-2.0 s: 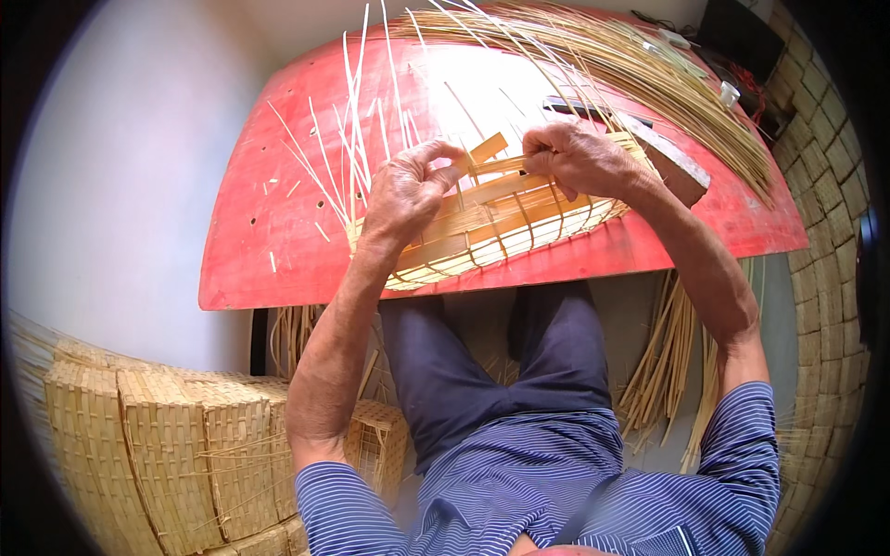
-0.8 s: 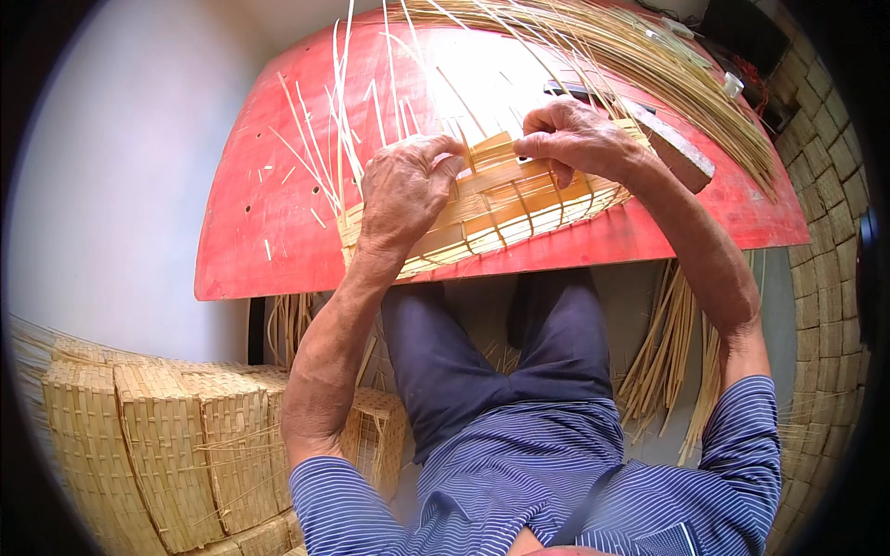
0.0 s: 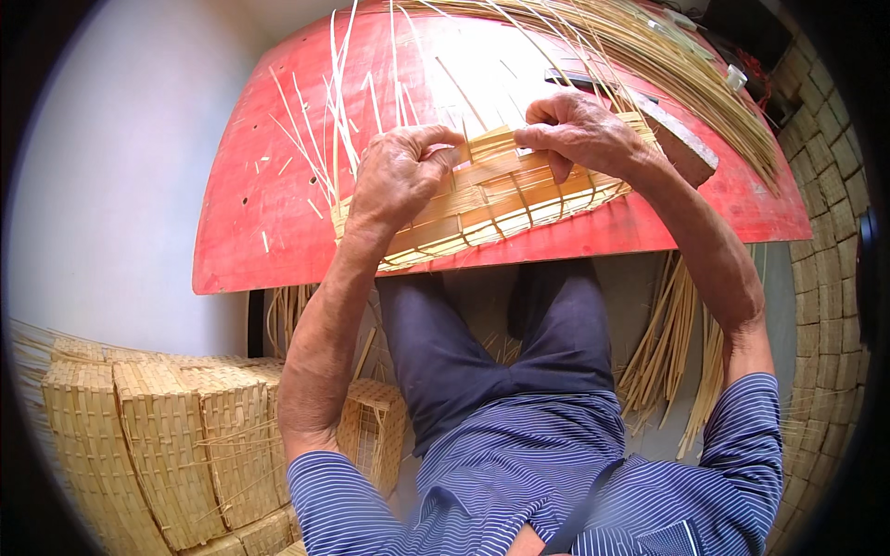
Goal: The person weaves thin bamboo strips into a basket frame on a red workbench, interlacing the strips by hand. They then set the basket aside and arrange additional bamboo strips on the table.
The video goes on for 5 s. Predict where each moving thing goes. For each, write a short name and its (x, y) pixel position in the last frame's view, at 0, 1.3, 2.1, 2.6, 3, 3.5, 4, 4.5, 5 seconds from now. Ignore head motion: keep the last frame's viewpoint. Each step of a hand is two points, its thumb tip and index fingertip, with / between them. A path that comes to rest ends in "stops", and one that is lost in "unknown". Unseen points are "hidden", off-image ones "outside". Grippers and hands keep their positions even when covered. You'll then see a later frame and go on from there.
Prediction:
partly woven bamboo basket: (492, 192) (495, 187) (503, 192) (501, 197) (501, 200) (502, 201) (508, 188) (510, 185) (512, 182)
left hand: (455, 154)/(455, 143) (444, 122)/(447, 132) (486, 203)/(449, 150) (451, 144)/(416, 119) (455, 149)/(425, 133) (445, 150)/(437, 155) (475, 168)/(467, 126) (505, 185)/(479, 157) (499, 188)/(494, 147)
right hand: (518, 135)/(541, 150) (515, 129)/(534, 147) (504, 137)/(501, 147) (505, 146)/(507, 152) (508, 148)/(509, 154) (509, 147)/(509, 152) (508, 138)/(507, 142) (491, 116)/(506, 126) (478, 142)/(496, 149)

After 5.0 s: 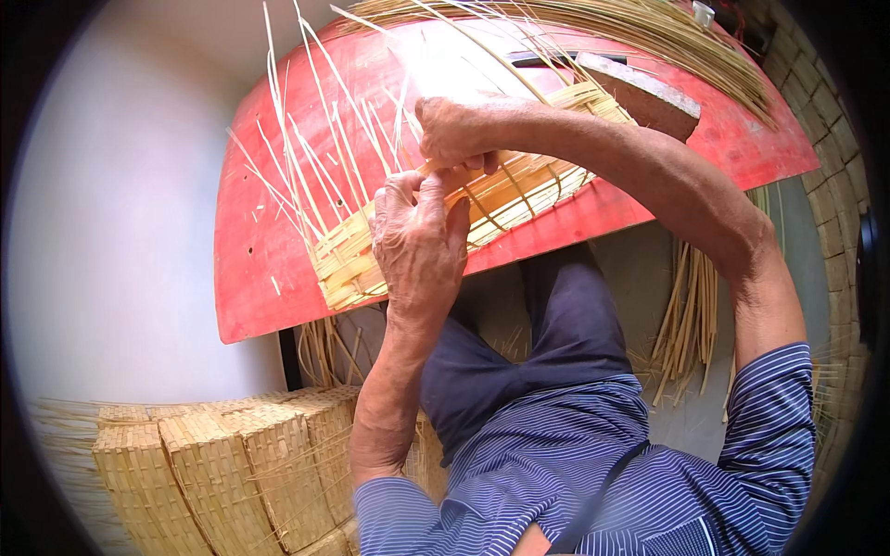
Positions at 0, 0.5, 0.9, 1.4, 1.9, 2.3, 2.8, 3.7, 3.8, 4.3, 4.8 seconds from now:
partly woven bamboo basket: (473, 192) (471, 193) (474, 188) (481, 185) (478, 189) (476, 189) (474, 191) (476, 190) (474, 192) (469, 209) (473, 216)
left hand: (456, 203)/(441, 165) (457, 206)/(444, 170) (457, 208)/(453, 156) (459, 200)/(460, 156) (458, 201)/(456, 156) (444, 196)/(442, 161) (438, 175)/(426, 194) (438, 180)/(432, 178) (418, 183)/(409, 170) (401, 131)/(400, 129) (383, 120)/(382, 121)
right hand: (433, 159)/(454, 160) (443, 156)/(458, 163) (445, 151)/(453, 162) (450, 160)/(456, 163) (439, 151)/(449, 161) (427, 151)/(432, 156) (429, 141)/(434, 150) (440, 140)/(450, 147) (438, 146)/(454, 154) (440, 170)/(459, 165) (440, 175)/(467, 172)

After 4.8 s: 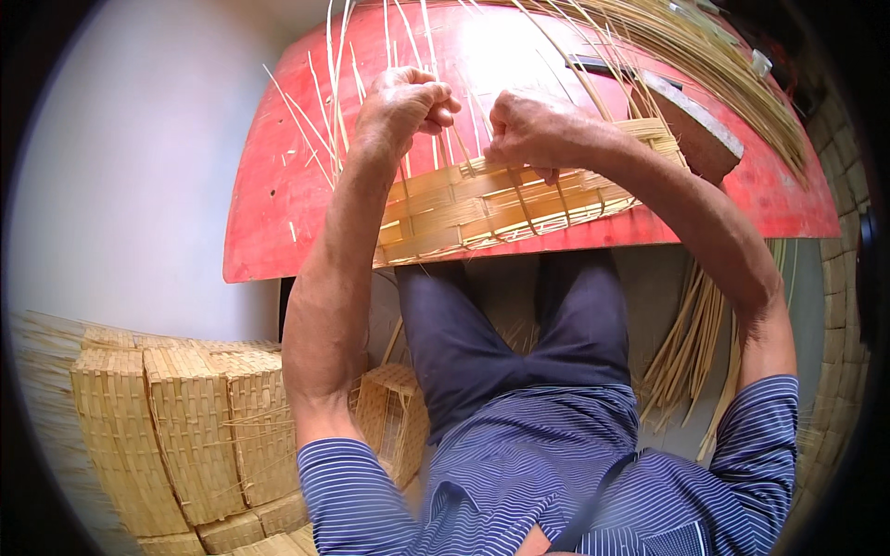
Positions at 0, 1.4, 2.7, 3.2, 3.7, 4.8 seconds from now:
partly woven bamboo basket: (517, 197) (510, 174) (506, 183) (511, 183) (503, 182) (493, 186)
left hand: (447, 85)/(444, 87) (446, 128)/(433, 145) (451, 139)/(435, 110) (450, 195)/(448, 128) (449, 200)/(451, 131) (451, 195)/(441, 136)
right hand: (496, 150)/(521, 153) (489, 182)/(486, 124) (487, 231)/(479, 192) (486, 204)/(482, 182) (476, 231)/(466, 190) (473, 200)/(458, 159)

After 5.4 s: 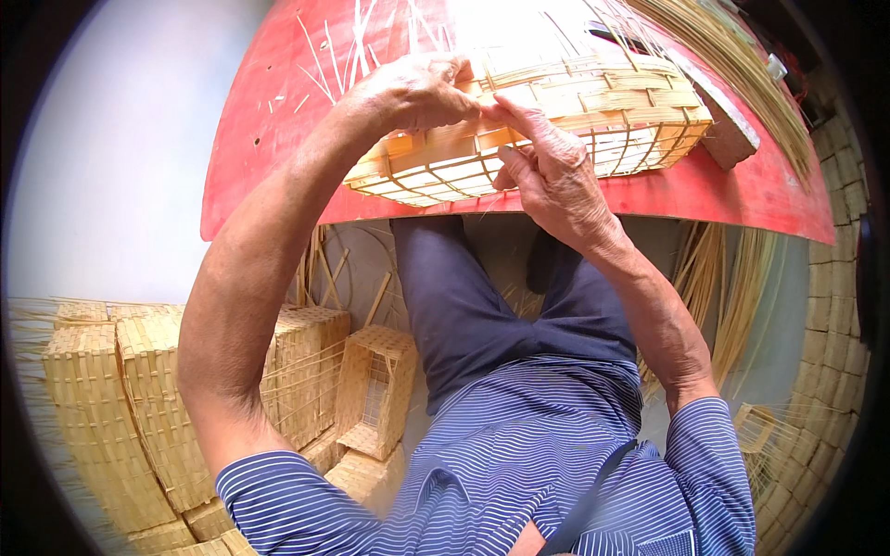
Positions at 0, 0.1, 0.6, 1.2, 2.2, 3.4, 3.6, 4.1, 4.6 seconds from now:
left hand: (480, 111)/(461, 87) (473, 109)/(456, 92) (471, 113)/(455, 106) (459, 126)/(464, 98) (463, 106)/(456, 107) (477, 153)/(463, 123) (473, 146)/(460, 107) (444, 93)/(439, 87) (463, 75)/(449, 93)
right hand: (506, 152)/(496, 97) (502, 153)/(494, 98) (483, 153)/(485, 109) (484, 156)/(495, 110) (486, 154)/(494, 112) (495, 165)/(499, 112) (496, 167)/(501, 112) (496, 159)/(499, 115) (491, 157)/(498, 115)

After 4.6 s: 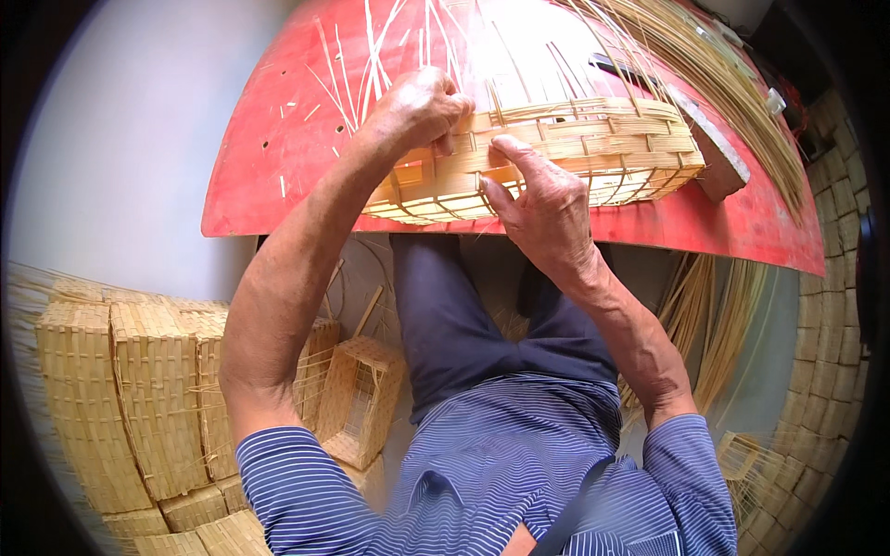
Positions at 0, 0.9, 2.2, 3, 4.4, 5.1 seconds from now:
partly woven bamboo basket: (534, 161) (519, 152) (523, 155) (503, 236) (434, 105) (441, 103)
left hand: (471, 103)/(456, 119) (343, 118)/(351, 103) (346, 144)/(348, 126) (393, 294)/(411, 280) (434, 188)/(416, 163) (448, 188)/(434, 188)
right hand: (490, 182)/(500, 144) (594, 137)/(592, 123) (576, 109)/(579, 69) (599, 193)/(620, 173) (515, 170)/(517, 148) (495, 160)/(516, 152)

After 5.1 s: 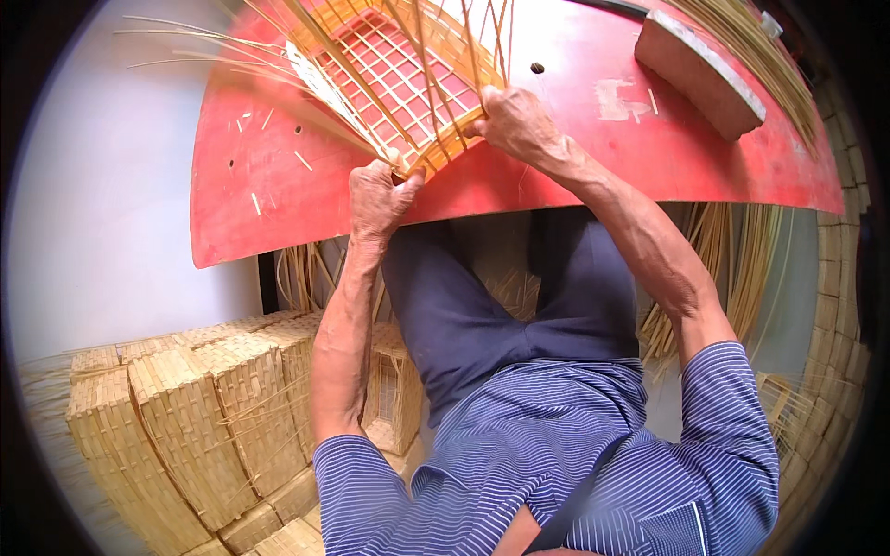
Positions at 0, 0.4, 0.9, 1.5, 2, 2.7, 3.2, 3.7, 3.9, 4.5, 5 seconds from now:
partly woven bamboo basket: (394, 78) (396, 80) (398, 75) (406, 71) (402, 74) (413, 65) (409, 62) (421, 57) stops
left hand: (422, 170)/(407, 174) (419, 175)/(403, 159) (406, 171)/(383, 153) (402, 165)/(383, 144) (408, 164)/(399, 149) (421, 125)/(410, 106) (425, 127)/(416, 125) (433, 128)/(420, 128) (441, 119)/(417, 131) (449, 122)/(420, 139) (446, 121)/(423, 141)
right hand: (470, 128)/(492, 114) (472, 129)/(495, 113) (470, 128)/(494, 111) (470, 121)/(487, 108) (467, 126)/(490, 112) (443, 162)/(455, 156) (440, 156)/(446, 159) (447, 152)/(453, 156) (459, 146)/(468, 151) stops

